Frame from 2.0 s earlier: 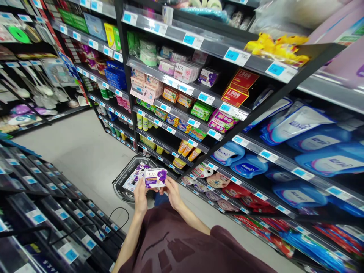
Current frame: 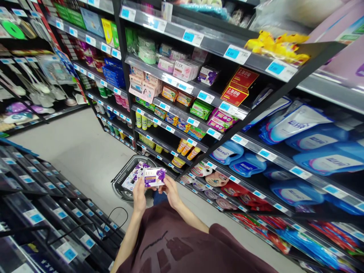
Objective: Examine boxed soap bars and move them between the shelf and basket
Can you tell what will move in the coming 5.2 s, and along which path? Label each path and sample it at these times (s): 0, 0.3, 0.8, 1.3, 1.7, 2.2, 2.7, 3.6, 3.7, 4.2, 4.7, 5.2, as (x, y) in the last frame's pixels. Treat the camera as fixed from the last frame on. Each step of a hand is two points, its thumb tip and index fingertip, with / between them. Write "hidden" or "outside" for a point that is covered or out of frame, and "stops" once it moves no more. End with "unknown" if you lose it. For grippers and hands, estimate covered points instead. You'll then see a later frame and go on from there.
purple and white LUX soap box: (154, 177) (154, 177) (154, 177) (155, 177) (155, 177) (155, 177) (155, 177) (142, 182) (142, 182) (142, 181) (142, 181) (145, 181)
left hand: (144, 180)/(150, 177) (143, 180)/(149, 177) (144, 180)/(150, 177) (144, 180)/(150, 177) (145, 179)/(150, 177) (145, 180)/(150, 176) (153, 181)/(147, 170) (133, 181)/(148, 174) (133, 181)/(148, 174) (132, 181)/(147, 174) (134, 181)/(148, 174) (135, 182)/(148, 175)
right hand: (164, 178)/(160, 180) (164, 178)/(160, 180) (164, 178)/(160, 180) (164, 178)/(160, 180) (165, 178)/(160, 179) (164, 179)/(161, 179) (161, 182)/(165, 181) (162, 184)/(158, 187) stops

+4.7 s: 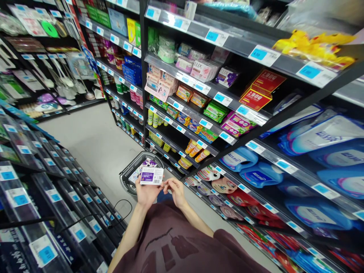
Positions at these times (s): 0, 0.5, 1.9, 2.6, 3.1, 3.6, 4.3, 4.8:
purple and white LUX soap box: (151, 176) (154, 176) (164, 176) (166, 177) (164, 177) (162, 176) (154, 180) (154, 180)
left hand: (144, 175)/(157, 170) (145, 176)/(157, 171) (168, 184)/(156, 166) unknown
right hand: (169, 181)/(165, 184) (169, 181)/(165, 184) (174, 175)/(171, 175) (173, 175)/(168, 177) (173, 174)/(167, 176) (169, 177)/(169, 178) (159, 192)/(167, 192) (158, 194)/(164, 193)

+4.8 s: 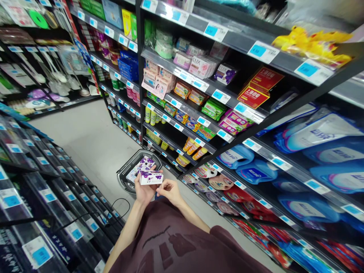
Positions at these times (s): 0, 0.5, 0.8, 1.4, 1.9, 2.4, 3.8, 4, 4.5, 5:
purple and white LUX soap box: (151, 178) (151, 178) (153, 176) (159, 176) (161, 173) (159, 174) (160, 172) (172, 156) (231, 75) (224, 72)
left hand: (141, 173)/(155, 167) (142, 173)/(154, 166) (145, 176)/(149, 164) (165, 184)/(150, 166) (163, 181)/(153, 164) (162, 179)/(152, 163) (163, 179)/(151, 162) (161, 177)/(147, 161) (160, 177)/(156, 165) (156, 179)/(154, 168)
right hand: (156, 192)/(161, 191) (157, 188)/(156, 188) (161, 183)/(158, 179) (166, 177)/(162, 175) (163, 179)/(163, 173) (162, 177)/(162, 174) (163, 176)/(163, 171) (174, 161)/(176, 154) (232, 84)/(238, 71) (226, 76)/(229, 68)

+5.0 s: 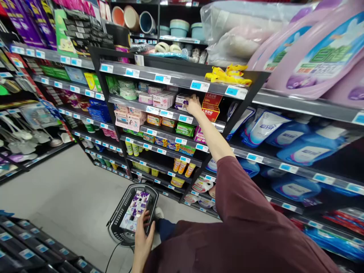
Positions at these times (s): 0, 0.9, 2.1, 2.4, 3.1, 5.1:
left hand: (152, 221)/(146, 209) (152, 227)/(149, 216) (159, 205)/(159, 201) (151, 230)/(149, 232) (149, 210)/(148, 213) (154, 233)/(150, 222)
right hand: (185, 105)/(185, 99) (181, 102)/(185, 97) (155, 202)/(150, 211) (160, 210)/(158, 214) (172, 226)/(172, 213) unknown

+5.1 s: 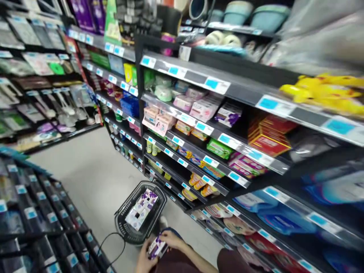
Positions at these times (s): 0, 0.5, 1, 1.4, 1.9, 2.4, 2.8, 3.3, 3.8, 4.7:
purple and white LUX soap box: (158, 247) (164, 242) (185, 259) (202, 264) outside outside outside outside outside outside

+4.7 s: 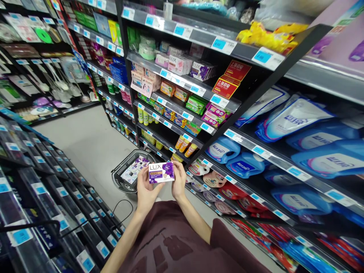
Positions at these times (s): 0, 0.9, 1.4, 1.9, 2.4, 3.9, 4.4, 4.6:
left hand: (164, 181)/(149, 167) (166, 182)/(151, 167) (165, 182)/(150, 166) (163, 181)/(148, 167) (162, 180)/(148, 167) (149, 174)/(149, 168) (155, 176)/(148, 168) (155, 176)/(148, 168)

